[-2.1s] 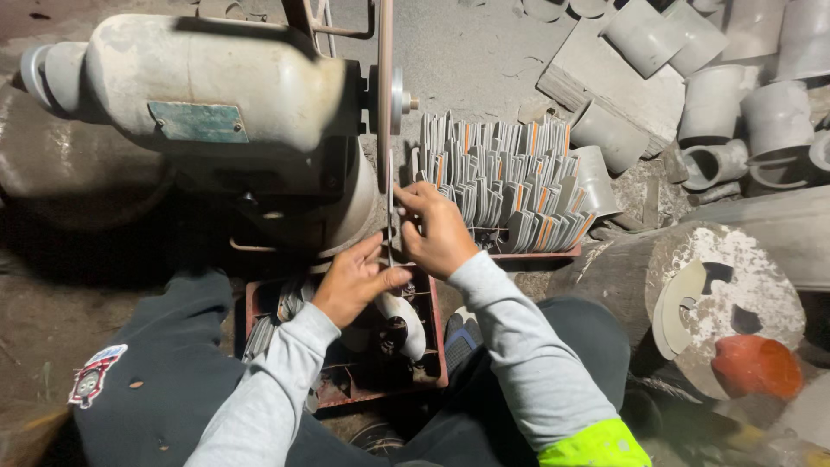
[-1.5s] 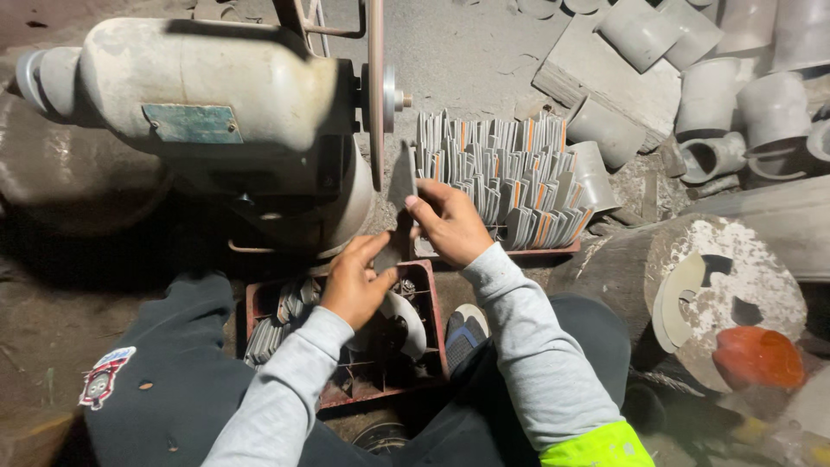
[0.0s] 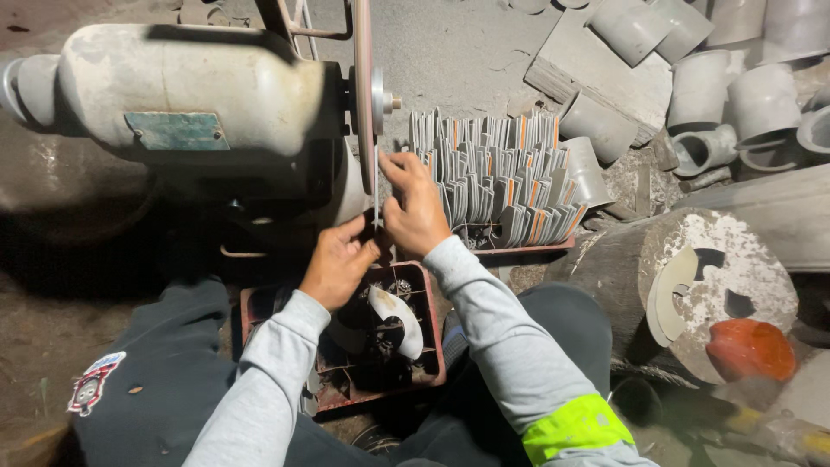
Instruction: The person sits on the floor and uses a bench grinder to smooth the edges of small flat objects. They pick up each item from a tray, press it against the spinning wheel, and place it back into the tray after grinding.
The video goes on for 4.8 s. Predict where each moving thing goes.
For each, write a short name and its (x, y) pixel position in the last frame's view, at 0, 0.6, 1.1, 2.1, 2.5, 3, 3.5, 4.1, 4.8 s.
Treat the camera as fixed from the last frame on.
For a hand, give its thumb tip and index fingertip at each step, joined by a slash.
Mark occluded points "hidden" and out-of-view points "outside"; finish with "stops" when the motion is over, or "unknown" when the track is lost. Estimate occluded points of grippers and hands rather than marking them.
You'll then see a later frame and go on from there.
speckled gray curved plastic piece: (376, 192) (386, 203) (376, 187) (401, 225) (380, 200) (375, 224) (377, 218) (370, 244) (407, 307)
left hand: (382, 244)/(388, 219) (391, 267)/(389, 234) (379, 238)/(388, 221) (403, 287)/(378, 219) (386, 230)/(381, 198) (389, 282)/(386, 238) (390, 257)/(387, 217) (356, 294)/(348, 235) (364, 298)/(351, 249)
right hand: (396, 199)/(381, 152) (410, 223)/(388, 189) (392, 199)/(379, 151) (436, 187)/(420, 188) (402, 185)/(382, 149) (408, 231)/(384, 200) (398, 208)/(381, 174) (426, 234)/(404, 226) (425, 303)/(433, 294)

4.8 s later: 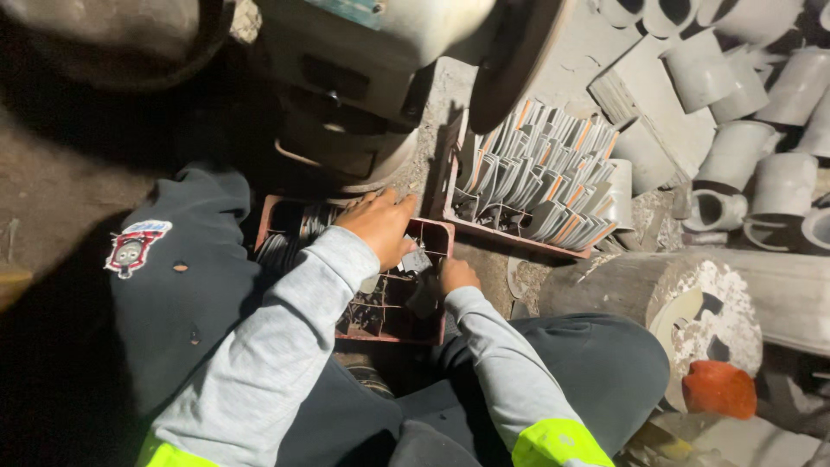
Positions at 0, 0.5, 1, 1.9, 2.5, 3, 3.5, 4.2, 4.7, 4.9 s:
pale gray curved plastic piece: hidden hidden (474, 229) (503, 158) (492, 153) (494, 159) (505, 169) (496, 164) (504, 170) (501, 148)
left hand: (411, 249)/(411, 197) (405, 244)/(404, 193) (443, 255)/(456, 252) (464, 227)/(470, 206) (453, 207)/(459, 190) (452, 229)/(459, 218) (458, 235)/(463, 201) (456, 230)/(461, 222) (451, 235)/(451, 194) (469, 195)/(470, 191)
right hand: (433, 277)/(442, 272) (370, 280)/(367, 276) (504, 223)/(494, 210) (490, 183)/(489, 139) (486, 163)/(488, 114) (480, 184)/(483, 136) (494, 192)/(483, 160) (477, 190)/(481, 135) (488, 198)/(479, 161) (482, 167)/(490, 110)

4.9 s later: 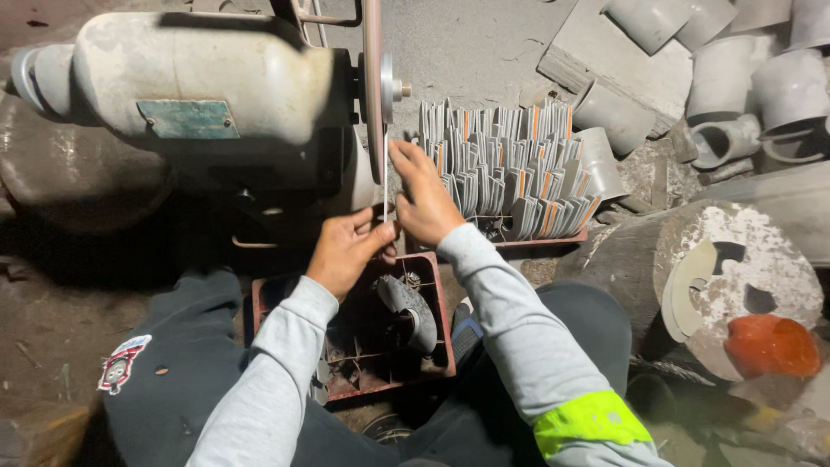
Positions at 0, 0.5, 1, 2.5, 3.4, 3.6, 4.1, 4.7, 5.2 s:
pale gray curved plastic piece: (386, 184) (385, 188) (401, 239) (383, 222) (379, 227) (385, 222) (379, 209) (372, 226) (379, 201)
left hand: (394, 228)/(400, 221) (388, 235)/(396, 230) (414, 294)/(388, 266) (396, 292)/(359, 226) (397, 289)/(358, 222) (402, 287)/(373, 225) (387, 247)/(391, 211) (371, 293)/(345, 219) (391, 246)/(396, 206)
right hand: (404, 194)/(389, 140) (404, 199)/(390, 147) (440, 247)/(430, 220) (426, 227)/(402, 204) (423, 233)/(401, 212) (417, 224)/(398, 194) (398, 196)/(377, 156) (430, 231)/(407, 221) (400, 184)/(380, 155)

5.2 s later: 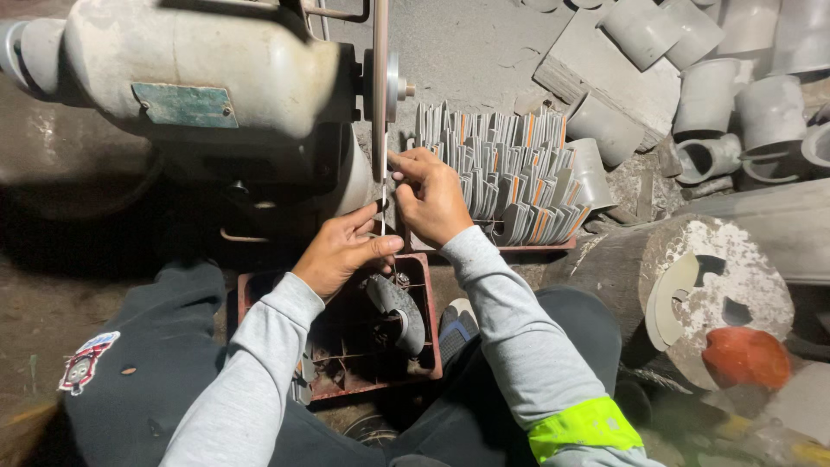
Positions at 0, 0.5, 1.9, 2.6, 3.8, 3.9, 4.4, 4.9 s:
pale gray curved plastic piece: (384, 198) (382, 222) (386, 226) (413, 205) (385, 219) (392, 236) (385, 251) (398, 285)
left hand: (395, 244)/(400, 205) (361, 285)/(355, 213) (390, 296)/(370, 227) (415, 272)/(388, 225) (381, 271)/(380, 250) (356, 267)/(356, 223) (354, 265)/(358, 234) (364, 265)/(347, 218)
right hand: (406, 182)/(387, 152) (433, 218)/(425, 225) (424, 216)/(404, 190) (408, 238)/(414, 219) (429, 232)/(395, 189) (448, 243)/(412, 208) (444, 244)/(429, 206) (413, 304)/(427, 279)

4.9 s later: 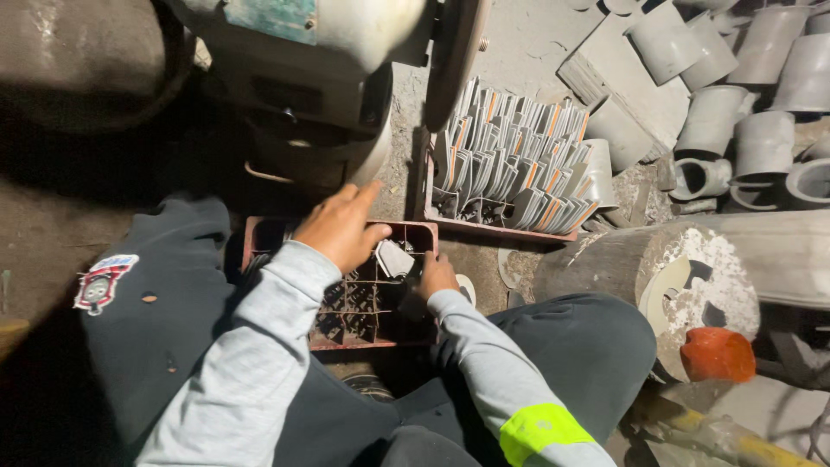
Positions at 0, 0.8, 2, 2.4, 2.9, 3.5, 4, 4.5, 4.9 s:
speckled gray curved plastic piece: (407, 271) (395, 250) (426, 233) (541, 195) (529, 209) hidden hidden hidden hidden
pale gray curved plastic piece: (398, 261) (389, 245) (416, 228) (539, 196) (529, 211) hidden hidden hidden hidden
small stack of whitish curved pieces: (405, 271) (388, 250) (415, 230) (539, 196) (529, 211) hidden hidden hidden hidden
left hand: (389, 227)/(377, 178) (379, 225)/(379, 224) (425, 225)/(406, 196) (409, 242)/(400, 199) (363, 214)/(365, 172) (240, 184)/(239, 164) (332, 226)/(310, 224) (312, 243)/(290, 236) (297, 257)/(266, 249)
right hand: (411, 281)/(428, 258) (397, 277)/(408, 253) (430, 260)/(436, 242) (532, 200)/(544, 190) (517, 228)/(531, 227) (329, 225)/(349, 225) (330, 259)/(328, 250) (426, 228)/(429, 210) (406, 242)/(408, 228)

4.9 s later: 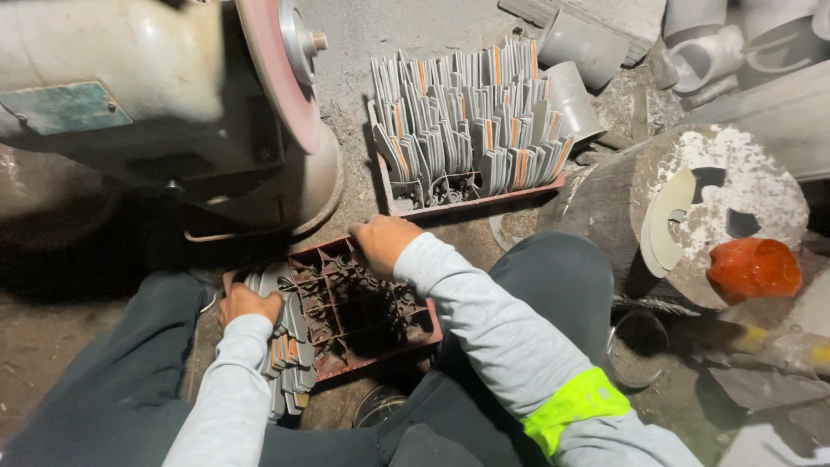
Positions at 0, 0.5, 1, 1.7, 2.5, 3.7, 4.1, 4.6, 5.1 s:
thick stack of gray and orange curved pieces: (263, 285) (240, 286) (314, 412) (296, 354) (307, 268) (348, 271) (345, 271) (361, 312) (361, 312)
plain gray curved plastic piece: hidden hidden hidden hidden hidden hidden hidden (348, 252) (377, 204)
left hand: (277, 291)/(247, 291) (253, 295)/(217, 294) (259, 409)/(300, 354) (293, 301)/(309, 278) (221, 265)/(197, 242) (304, 283)/(291, 261) (301, 282)/(284, 261) (316, 296)/(293, 267) (370, 276)/(362, 231)
right hand: (360, 255)/(361, 238) (333, 267)/(338, 247) (347, 448)/(336, 419) (330, 408)/(336, 379) (348, 308)/(348, 271) (367, 302)/(379, 269) (364, 297)/(380, 267) (350, 279)/(363, 268) (392, 223)/(376, 189)

